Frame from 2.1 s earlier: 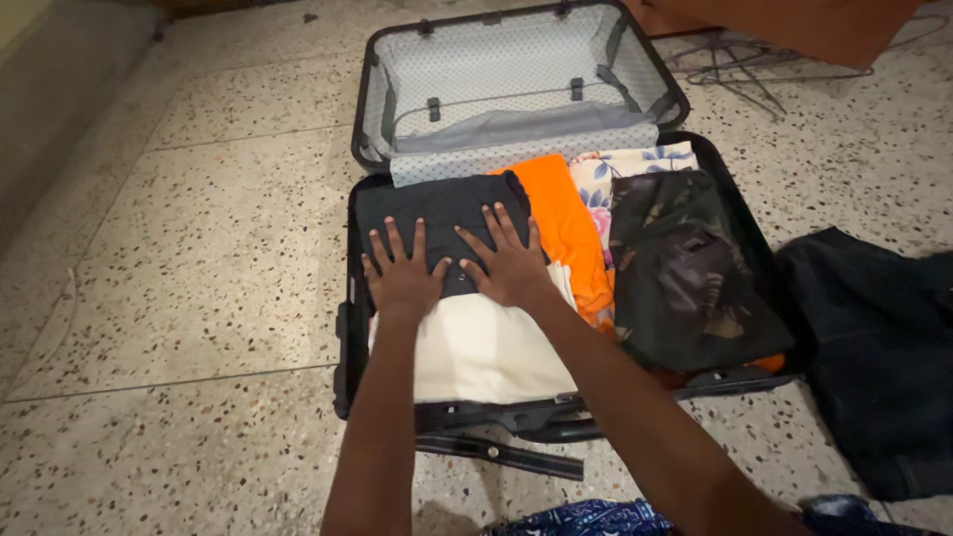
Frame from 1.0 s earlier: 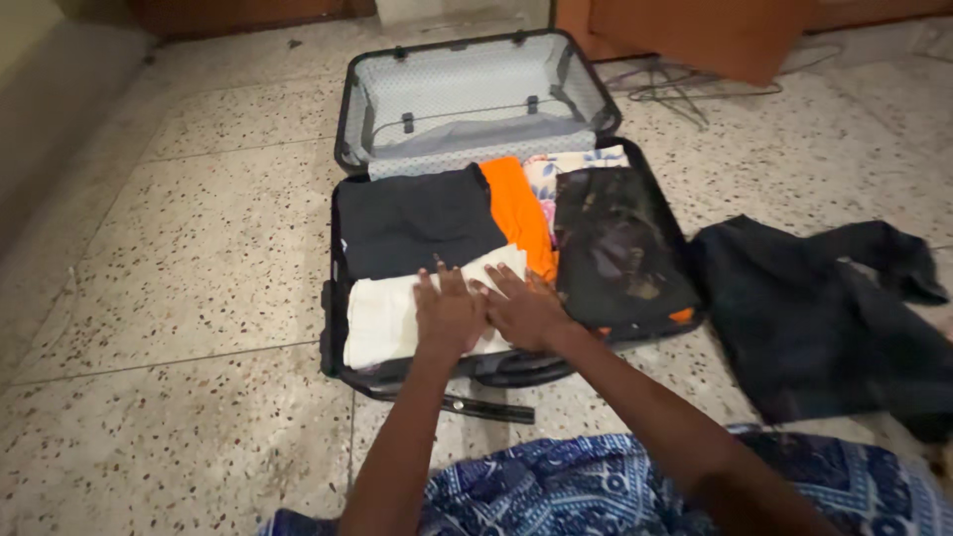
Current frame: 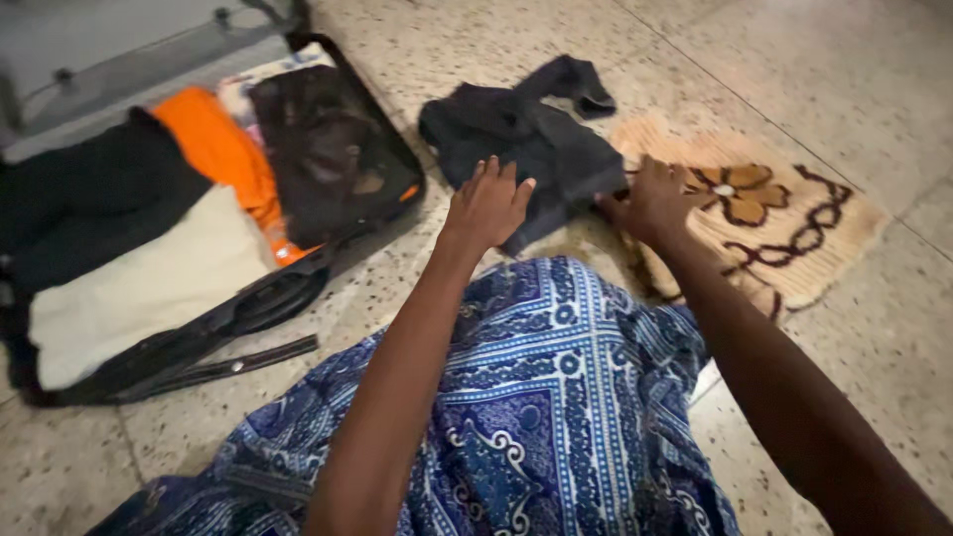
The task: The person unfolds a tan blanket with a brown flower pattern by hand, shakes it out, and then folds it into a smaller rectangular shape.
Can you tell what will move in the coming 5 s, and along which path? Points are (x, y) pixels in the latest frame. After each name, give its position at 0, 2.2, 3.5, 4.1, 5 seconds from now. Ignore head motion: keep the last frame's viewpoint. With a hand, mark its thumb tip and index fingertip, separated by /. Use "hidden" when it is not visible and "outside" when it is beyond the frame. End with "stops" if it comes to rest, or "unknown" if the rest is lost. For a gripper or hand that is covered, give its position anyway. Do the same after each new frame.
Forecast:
tan blanket with brown flower pattern: (744, 216) (387, 418) (360, 333) (339, 348) (377, 342)
left hand: (530, 183)/(508, 166) (153, 104)/outside (201, 368)/(200, 353) (296, 398)/(248, 328) (315, 368)/(308, 342)
right hand: (600, 204)/(644, 162) outside (476, 68)/(514, 12) (325, 319)/(332, 320) (355, 416)/(362, 355)

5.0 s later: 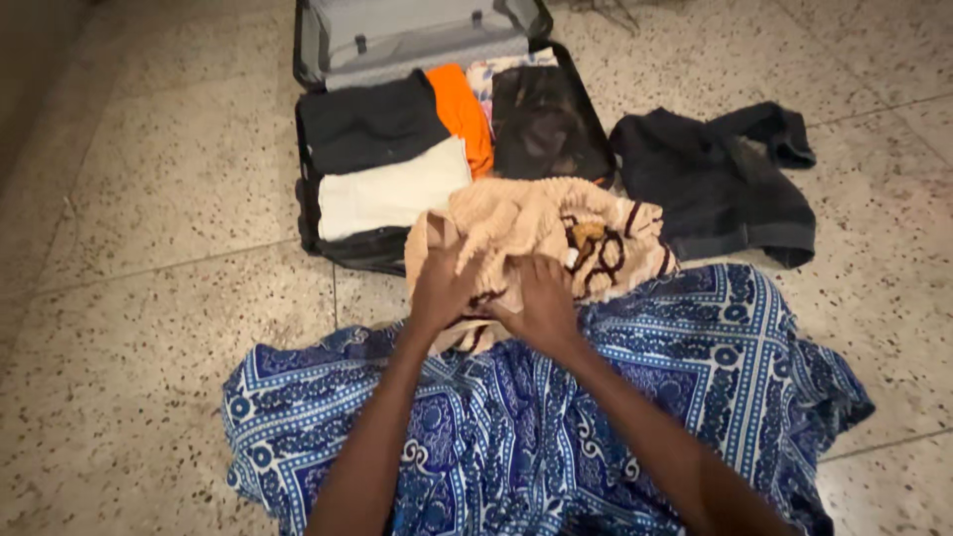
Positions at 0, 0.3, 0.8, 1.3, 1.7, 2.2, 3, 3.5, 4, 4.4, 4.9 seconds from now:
tan blanket with brown flower pattern: (533, 250) (537, 249) (537, 249) (536, 244) (522, 252) (509, 254) (485, 242) (497, 216) (507, 237) (523, 243) (528, 247)
left hand: (483, 253)/(478, 240) (502, 304)/(459, 222) (483, 270)/(462, 245) (481, 251)/(464, 231) (422, 219)/(404, 211) (423, 219)/(426, 198) (294, 193)/(303, 188) (322, 212)/(300, 216) (488, 240)/(472, 219) (479, 253)/(467, 232) (447, 260)/(431, 245)
right hand: (494, 304)/(515, 260) (529, 273)/(528, 264) (541, 255)/(543, 245) (492, 291)/(515, 248) (542, 270)/(534, 245) (528, 251)/(539, 208) (588, 252)/(588, 229) (614, 104)/(620, 87) (502, 175)/(497, 165) (532, 269)/(536, 237) (603, 236)/(609, 216)

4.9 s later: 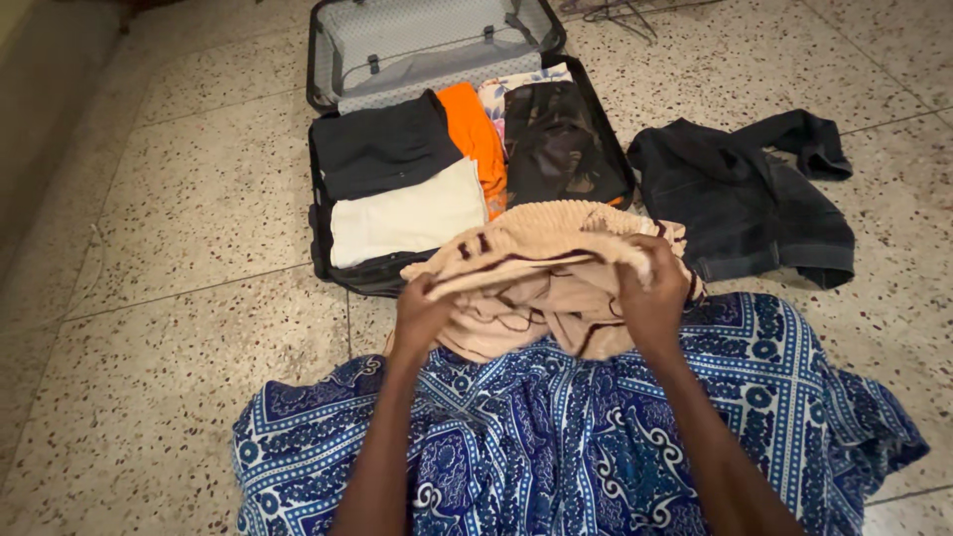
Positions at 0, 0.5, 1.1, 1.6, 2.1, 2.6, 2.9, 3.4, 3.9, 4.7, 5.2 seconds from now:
tan blanket with brown flower pattern: (539, 275) (504, 277) (495, 275) (530, 211) (482, 260) (497, 288) (501, 287) (527, 269) (498, 293) (454, 302) (457, 307)
left hand: (456, 289)/(440, 273) (358, 254)/(347, 265) (357, 262)/(397, 248) (257, 256)/(257, 253) (290, 261)/(255, 258) (518, 348)/(495, 314) (493, 320)/(486, 299) (357, 267)/(357, 249) (305, 301)/(304, 258) (542, 337)/(511, 288) (464, 298)/(469, 278)
right hand: (618, 265)/(624, 243) (569, 319)/(592, 267) (620, 237)/(635, 202) (739, 70)/(822, 16) (655, 171)/(669, 144) (606, 273)/(599, 254) (623, 270)/(612, 253) (698, 247)/(704, 215) (702, 246)/(708, 214) (588, 288)/(583, 256) (615, 280)/(602, 253)

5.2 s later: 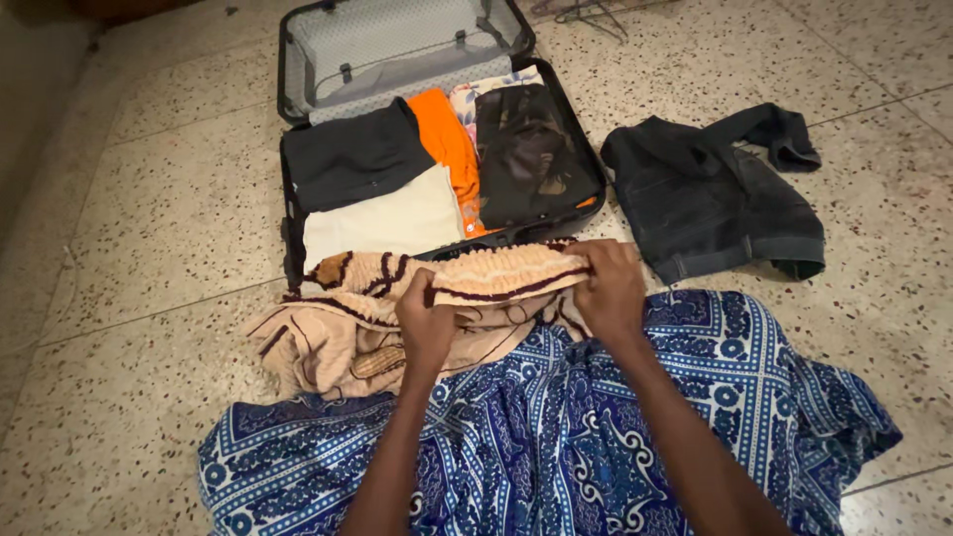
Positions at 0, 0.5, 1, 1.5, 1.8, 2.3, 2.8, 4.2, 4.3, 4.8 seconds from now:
tan blanket with brown flower pattern: (432, 313) (427, 318) (411, 322) (400, 318) (404, 316) (429, 309) (405, 312) (421, 311) (425, 313) (459, 292)
left hand: (440, 303)/(443, 283) (434, 304)/(430, 295) (477, 311)/(439, 253) (489, 302)/(476, 284) (491, 316)/(462, 286) (484, 307)/(461, 286) (456, 263)/(458, 263) (505, 335)/(488, 298) (512, 337)/(498, 301) (412, 329)/(355, 289)
right hand: (587, 278)/(573, 251) (613, 270)/(606, 244) (566, 271)/(556, 260) (539, 299)/(535, 275) (565, 278)/(552, 250) (620, 250)/(610, 239) (525, 327)/(533, 302) (552, 294)/(505, 286) (557, 285)/(520, 280) (609, 248)/(591, 231)

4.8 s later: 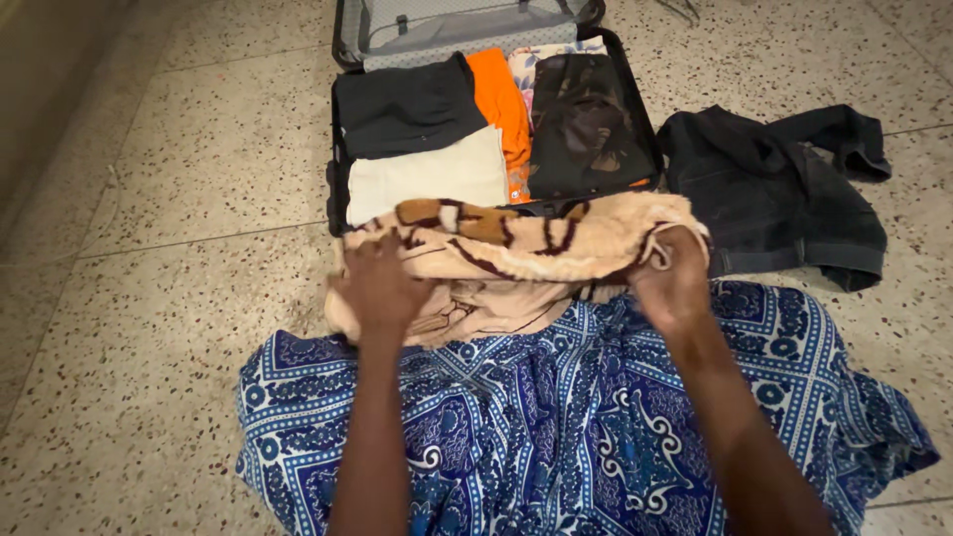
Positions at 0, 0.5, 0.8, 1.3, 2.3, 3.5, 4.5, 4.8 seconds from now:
tan blanket with brown flower pattern: (499, 261) (512, 258) (473, 235) (481, 266) (454, 264) (458, 281) (430, 283) (443, 281)
left hand: (447, 292)/(395, 245) (369, 259)/(358, 228) (273, 215)/(250, 213) (312, 224)/(308, 205) (525, 273)/(509, 261) (337, 242)/(353, 240) (503, 288)/(501, 251) (485, 264)/(470, 242)
right hand: (660, 235)/(643, 216) (685, 230)/(667, 208) (692, 229)/(677, 207) (662, 238)/(652, 223) (619, 256)/(614, 276) (586, 296)/(602, 257) (511, 292)/(514, 250) (573, 265)/(571, 244)

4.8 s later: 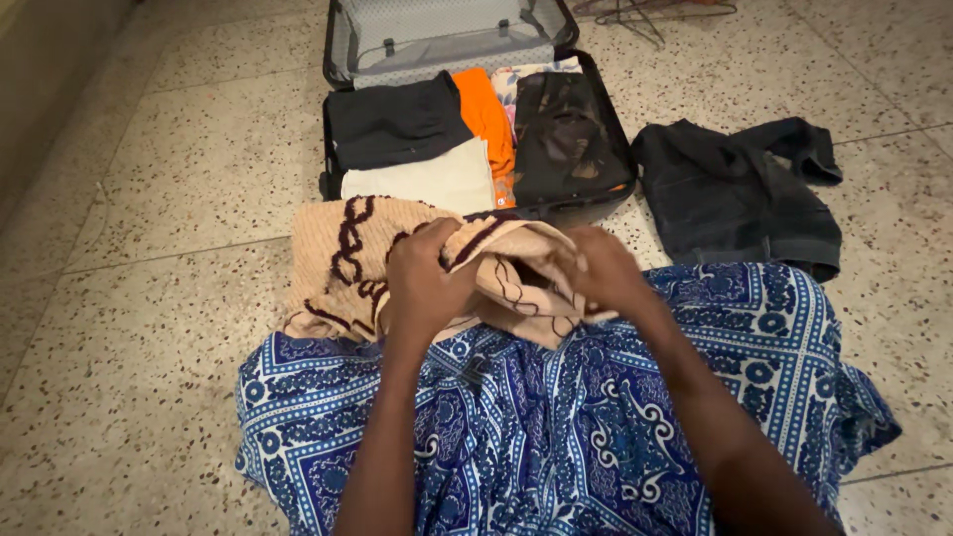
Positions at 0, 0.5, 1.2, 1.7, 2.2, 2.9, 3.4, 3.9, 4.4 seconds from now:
tan blanket with brown flower pattern: (439, 271) (454, 266) (433, 266) (438, 264) (443, 265) (439, 265) (440, 267) (468, 257) (463, 266)
left hand: (480, 250)/(465, 231) (448, 232)/(429, 235) (523, 285)/(509, 242) (484, 266)/(478, 235) (467, 263)/(469, 230) (484, 278)/(480, 216) (483, 264)/(478, 230) (448, 245)/(436, 223) (511, 254)/(482, 233)
right hand: (558, 256)/(556, 237) (571, 254)/(580, 221) (534, 282)/(526, 259) (575, 251)/(560, 229) (562, 276)/(566, 244) (564, 272)/(556, 245) (561, 282)/(557, 250) (694, 193)/(680, 181) (652, 241)/(686, 200)

